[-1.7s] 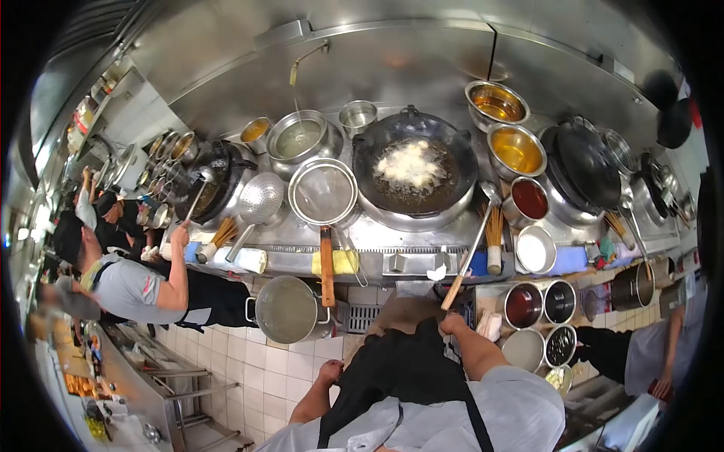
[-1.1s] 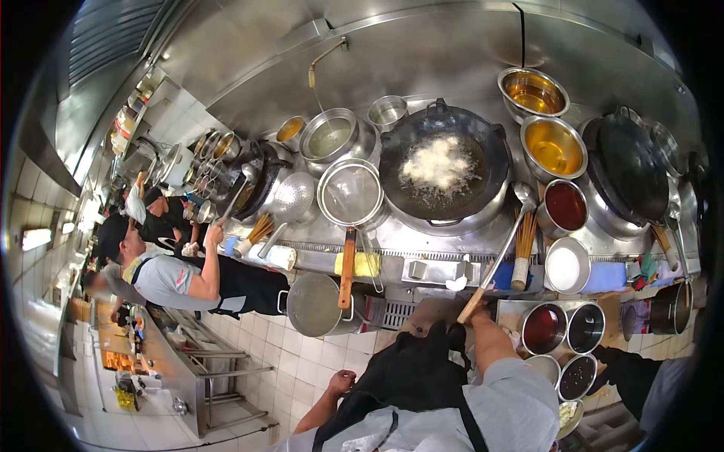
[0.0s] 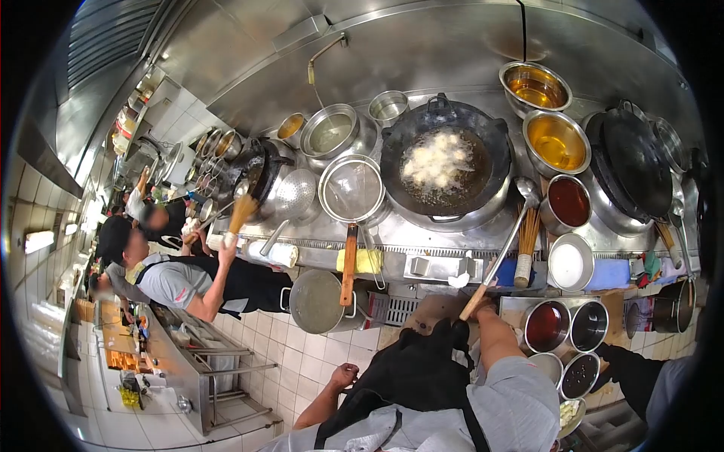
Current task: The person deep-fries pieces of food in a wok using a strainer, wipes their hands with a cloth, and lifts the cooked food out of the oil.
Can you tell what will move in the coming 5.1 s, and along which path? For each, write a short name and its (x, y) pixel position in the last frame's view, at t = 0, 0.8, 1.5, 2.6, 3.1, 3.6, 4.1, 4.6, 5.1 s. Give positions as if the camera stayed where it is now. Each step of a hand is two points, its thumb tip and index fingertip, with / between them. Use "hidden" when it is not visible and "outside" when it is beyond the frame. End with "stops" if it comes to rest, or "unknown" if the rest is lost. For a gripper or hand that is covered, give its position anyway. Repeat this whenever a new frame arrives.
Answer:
small mesh skimmer with metal handle: (353, 191) (353, 191) (352, 191) (451, 152) (504, 144) (505, 153) (504, 146) (496, 150) (488, 157)
left hand: (357, 368)/(356, 369) (364, 357)/(365, 359) (355, 362)/(356, 359) (360, 351)/(361, 353) (359, 361)/(360, 361) (361, 350)/(362, 351) stops
right hand: (471, 310)/(480, 301) (428, 319)/(432, 318) (358, 263)/(358, 268) (448, 252)/(453, 236) (488, 256)/(495, 241) (488, 266)/(495, 251) (489, 255)/(496, 239) (484, 250)/(491, 235) (478, 254)/(484, 240)

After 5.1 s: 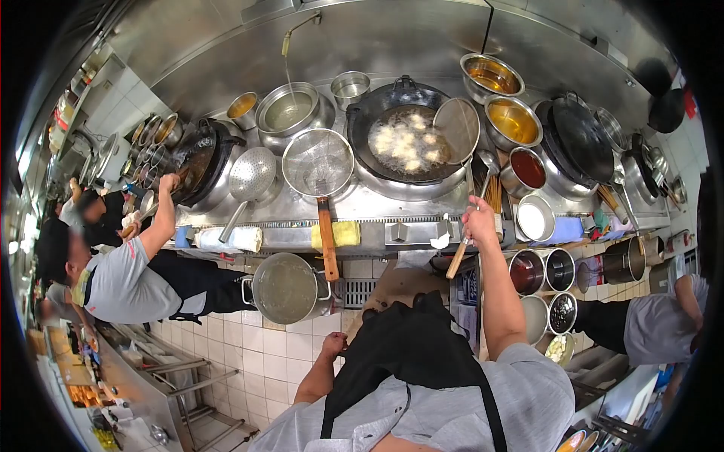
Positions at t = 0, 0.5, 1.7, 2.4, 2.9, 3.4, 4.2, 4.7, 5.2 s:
small mesh skimmer with metal handle: (456, 131) (452, 134) (464, 128) (455, 130) (437, 137) (416, 144) (429, 136) (410, 137) (407, 131)
batch of fried food pieces: (407, 141) (407, 141) (407, 141) (407, 141) (407, 141) (397, 142) (408, 134) (401, 133) (404, 126)
right hand: (470, 208)/(470, 197) (466, 210)/(467, 199) (474, 204)/(476, 195) (464, 199)/(464, 190) (469, 195)/(466, 190) (461, 193)/(456, 193) (465, 186)/(461, 185) (451, 183)/(448, 185) (442, 188)/(437, 187)

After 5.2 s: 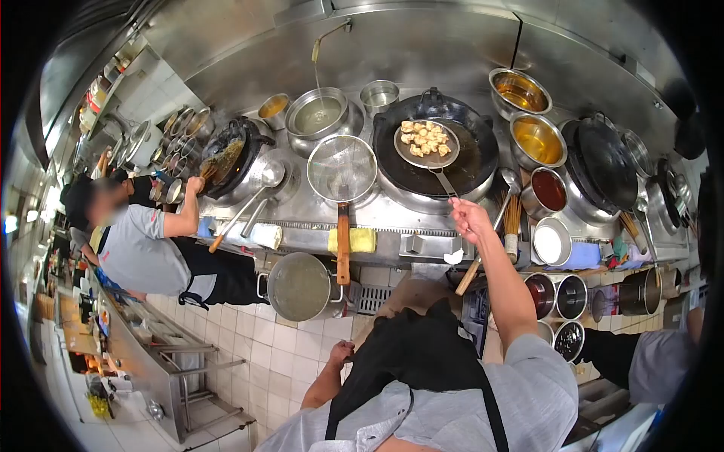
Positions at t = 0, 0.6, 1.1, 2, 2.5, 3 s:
small mesh skimmer with metal handle: (427, 145) (425, 144) (423, 146) (283, 157) (259, 161) (250, 158)
batch of fried food pieces: (424, 139) (424, 138) (422, 140) (290, 151) (269, 159) (253, 173)
left hand: (353, 346)/(353, 346) (356, 341)/(357, 342) (353, 348)/(354, 351) (328, 351)/(331, 353) (327, 369)/(330, 370) (320, 357)/(322, 357)
right hand: (457, 204)/(453, 202) (461, 224)/(455, 216) (457, 224)/(453, 215) (326, 207)/(324, 200) (291, 200)/(289, 196) (287, 196)/(285, 189)

